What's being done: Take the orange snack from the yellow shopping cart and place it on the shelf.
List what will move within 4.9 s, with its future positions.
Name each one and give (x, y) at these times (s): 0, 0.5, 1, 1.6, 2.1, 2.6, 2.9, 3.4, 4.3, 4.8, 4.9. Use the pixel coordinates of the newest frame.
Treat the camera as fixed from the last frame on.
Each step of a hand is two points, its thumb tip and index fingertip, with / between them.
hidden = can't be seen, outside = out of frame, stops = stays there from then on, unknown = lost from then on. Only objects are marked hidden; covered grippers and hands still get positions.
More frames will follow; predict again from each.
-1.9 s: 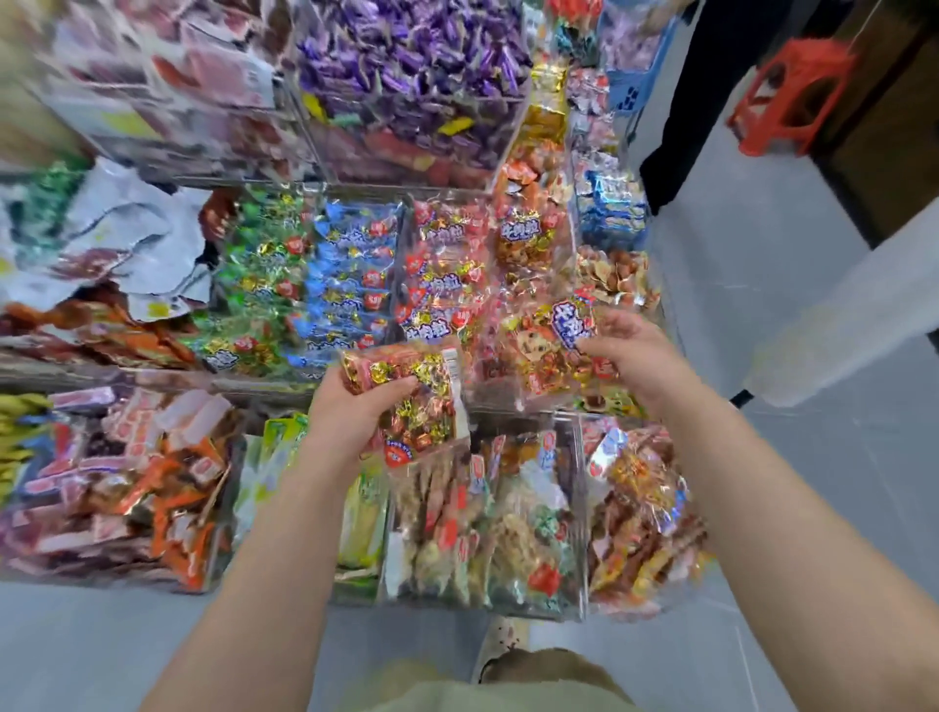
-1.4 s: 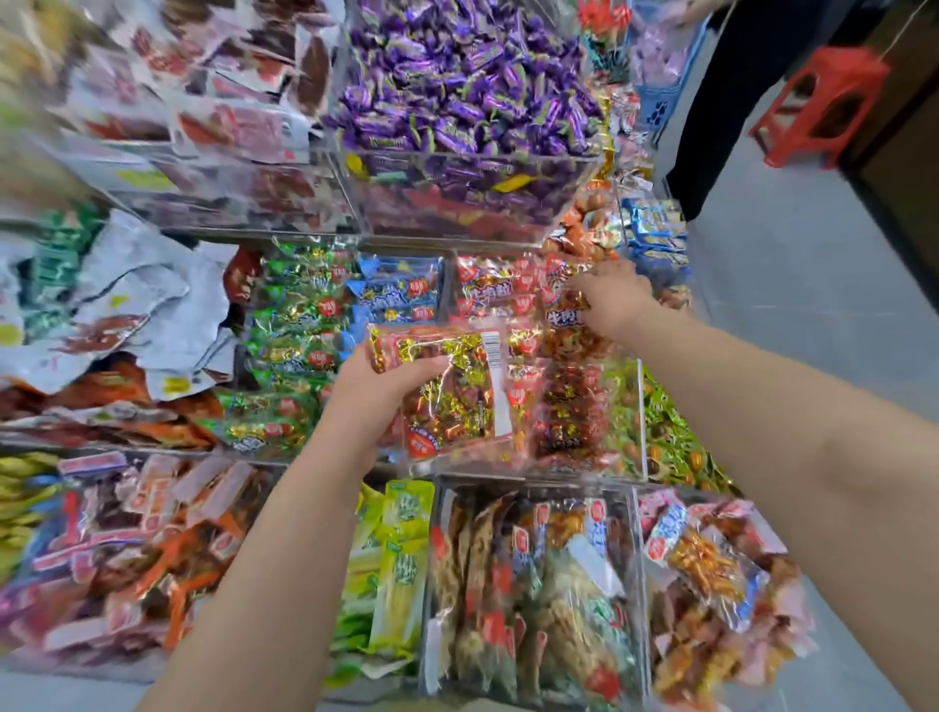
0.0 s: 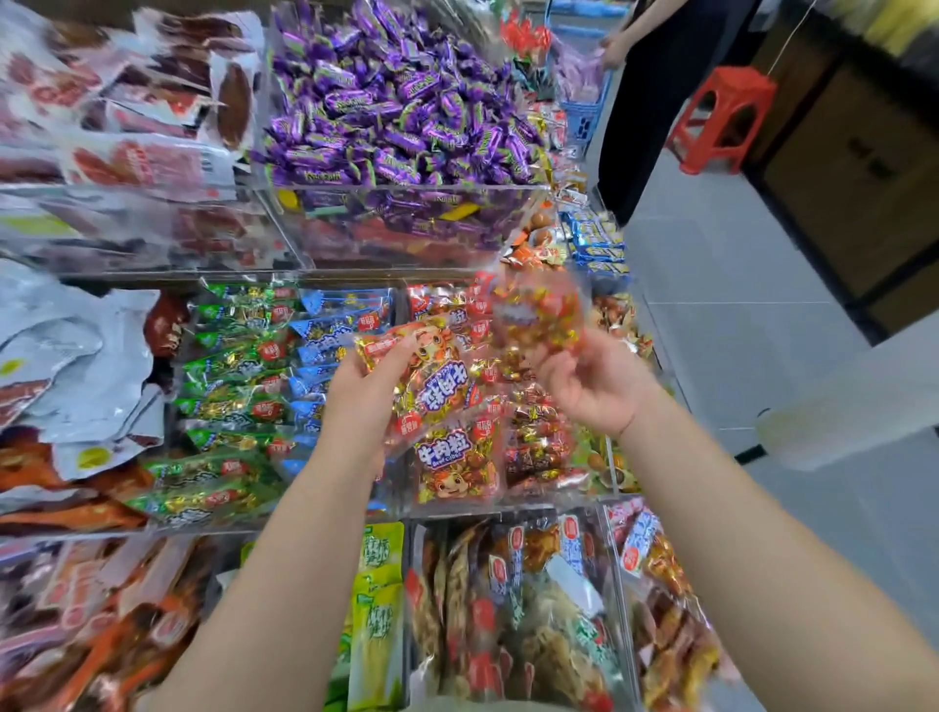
orange snack packet: (534, 311) (505, 362) (509, 364) (545, 339) (529, 342) (541, 327) hidden hidden hidden hidden hidden
orange snack packet: (425, 376) (415, 359) (423, 361) (436, 393) (447, 395) (463, 339) (517, 341) (528, 361) (534, 373) stops
left hand: (416, 335)/(400, 341) (479, 375)/(441, 327) (486, 368)/(456, 341) (455, 361)/(425, 356) (442, 351)/(425, 356) (431, 325)/(435, 324) (495, 353)/(473, 349) (504, 453)/(462, 339) (507, 446)/(467, 343) (456, 519)/(465, 531) (466, 601)/(472, 618)

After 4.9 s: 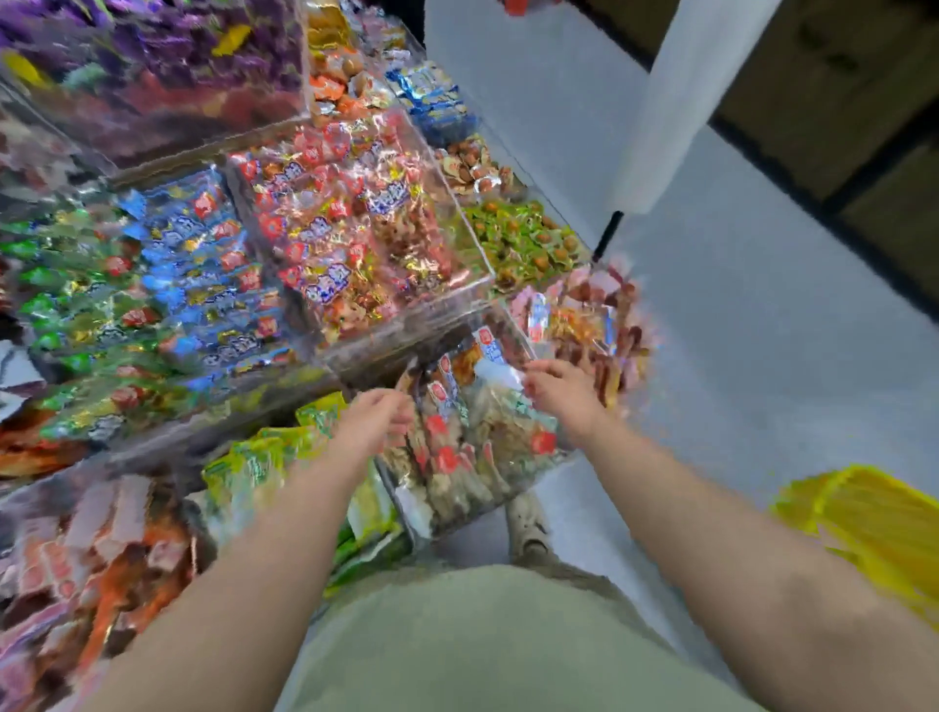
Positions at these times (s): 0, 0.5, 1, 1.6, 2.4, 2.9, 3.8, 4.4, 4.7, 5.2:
orange snack packet: hidden hidden outside outside (898, 668) (847, 666) (835, 583) (815, 579) (874, 568) hidden
orange snack packet: hidden (910, 627) (910, 627) (910, 627) (910, 627) (910, 627) (910, 624) outside outside (890, 604)
left hand: (403, 401)/(411, 408) (480, 584)/(482, 598) (699, 645)/(695, 653) (831, 583)/(833, 589) (807, 521)/(786, 510) (790, 509)/(791, 516) (882, 563)/(868, 558) (857, 562)/(852, 554) outside/(911, 572) (903, 592)/(874, 574)
right hand: (530, 382)/(522, 382) outside outside outside outside/(935, 672) (873, 649)/(889, 664) (906, 616)/(930, 624) outside (936, 607)/outside outside/(884, 706)

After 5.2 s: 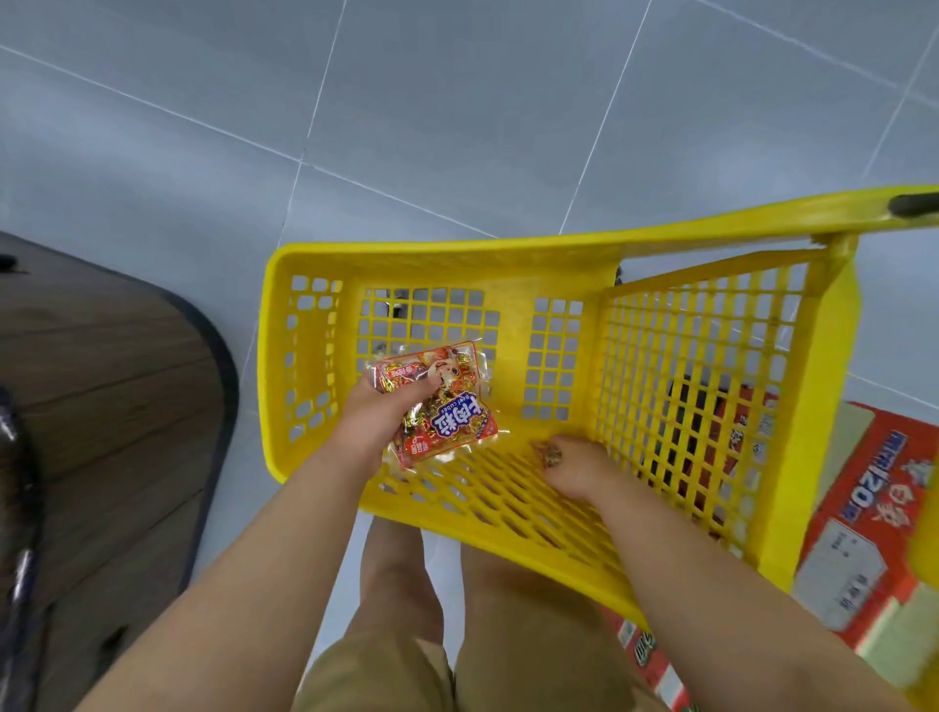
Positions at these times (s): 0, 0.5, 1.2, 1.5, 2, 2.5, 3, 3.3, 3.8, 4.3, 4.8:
orange snack packet: (437, 402) (428, 412) (241, 585) outside outside outside outside outside outside outside hidden
orange snack packet: (555, 457) (564, 455) (429, 444) (105, 695) outside outside outside outside outside hidden hidden
left hand: (441, 378)/(421, 365) (427, 389)/(409, 375) (222, 560)/(212, 533) outside outside outside unknown
right hand: (540, 470)/(542, 444) (572, 463)/(569, 454) (439, 441)/(435, 424) (106, 674)/(94, 661) outside outside outside outside outside unknown

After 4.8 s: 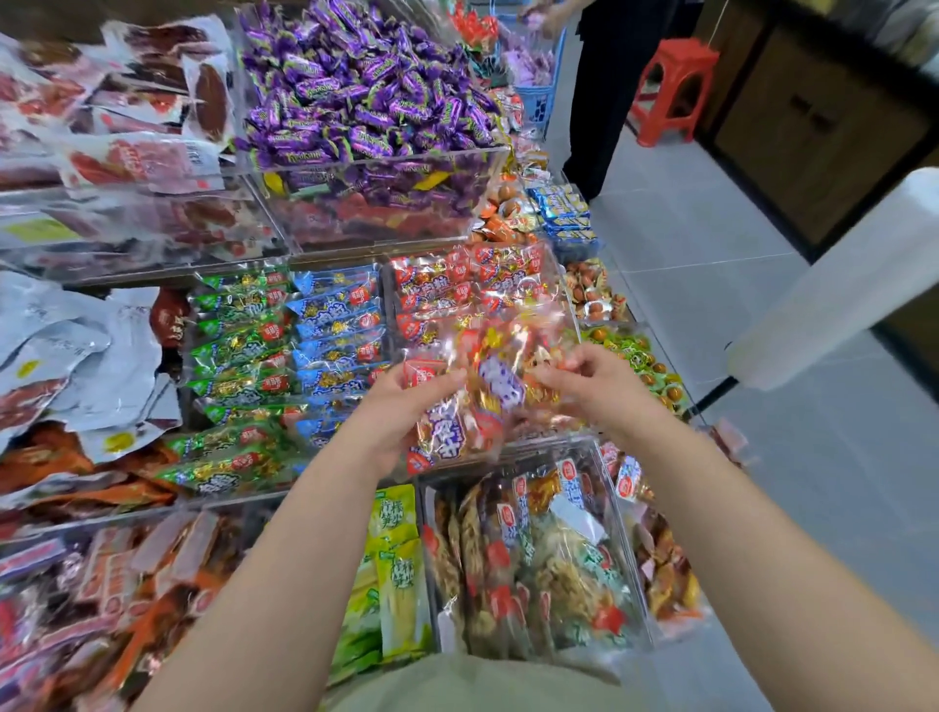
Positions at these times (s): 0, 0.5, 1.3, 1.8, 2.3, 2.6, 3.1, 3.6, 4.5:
orange snack packet: (437, 417) (454, 416) (413, 406) (449, 401) (518, 391) (550, 362) (526, 384) stops
orange snack packet: (514, 370) (517, 422) (524, 350) (524, 350) hidden hidden hidden hidden hidden
left hand: (472, 371)/(451, 364) (501, 426)/(477, 389) (420, 368)/(410, 374) (435, 388)/(439, 369) (493, 350)/(475, 344) (505, 380)/(467, 276) (478, 432)/(467, 313) (480, 420)/(475, 313) (476, 421)/(447, 323)
right hand: (530, 375)/(558, 378) (514, 466)/(493, 365) (514, 404)/(511, 316) (505, 388)/(500, 303) (522, 378)/(516, 323) (566, 349)/(591, 315) (560, 377)/(513, 309) (501, 398)/(499, 321) (444, 305)/(444, 310)

